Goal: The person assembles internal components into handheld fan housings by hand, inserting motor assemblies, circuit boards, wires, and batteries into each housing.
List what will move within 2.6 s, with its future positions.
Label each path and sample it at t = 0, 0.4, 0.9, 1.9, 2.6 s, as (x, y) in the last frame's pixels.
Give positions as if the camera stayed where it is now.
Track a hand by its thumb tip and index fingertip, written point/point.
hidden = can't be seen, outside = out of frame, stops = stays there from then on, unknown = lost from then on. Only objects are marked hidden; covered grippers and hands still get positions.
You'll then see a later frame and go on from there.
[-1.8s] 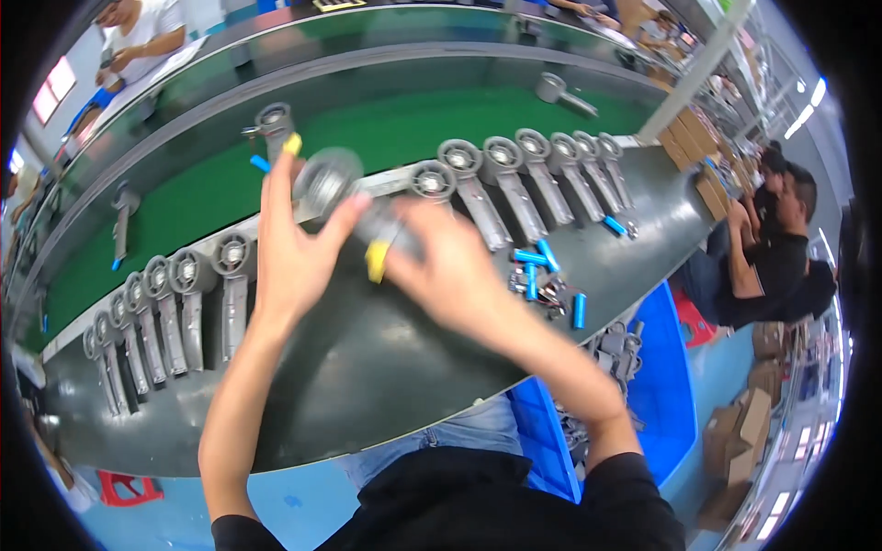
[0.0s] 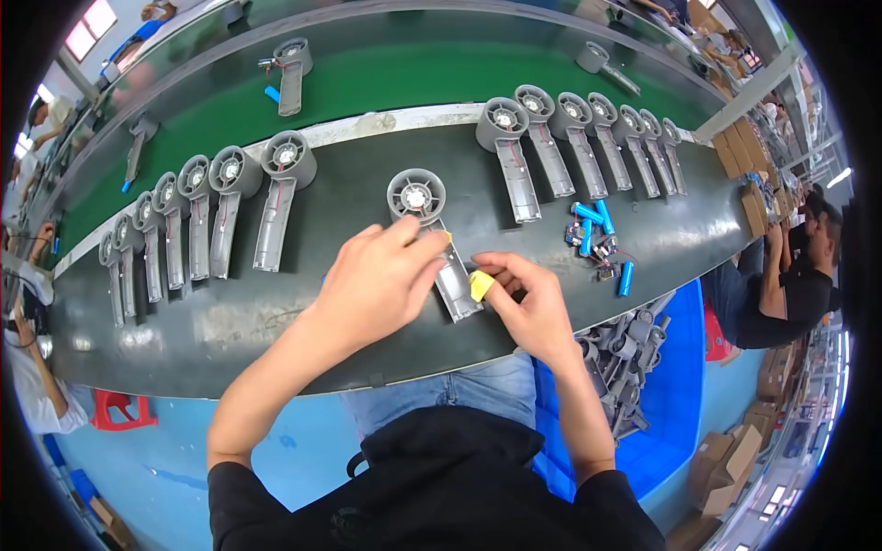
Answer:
circuit board with blue battery: hidden (420, 250) (371, 233) (401, 241) (404, 244)
left hand: (430, 262)/(436, 238) (439, 246)/(441, 233) (410, 223)/(412, 224) (394, 261)/(401, 229) (399, 264)/(408, 231)
right hand: (489, 281)/(481, 258) (474, 279)/(468, 250) (425, 234)/(421, 216) (427, 246)/(422, 227) unknown

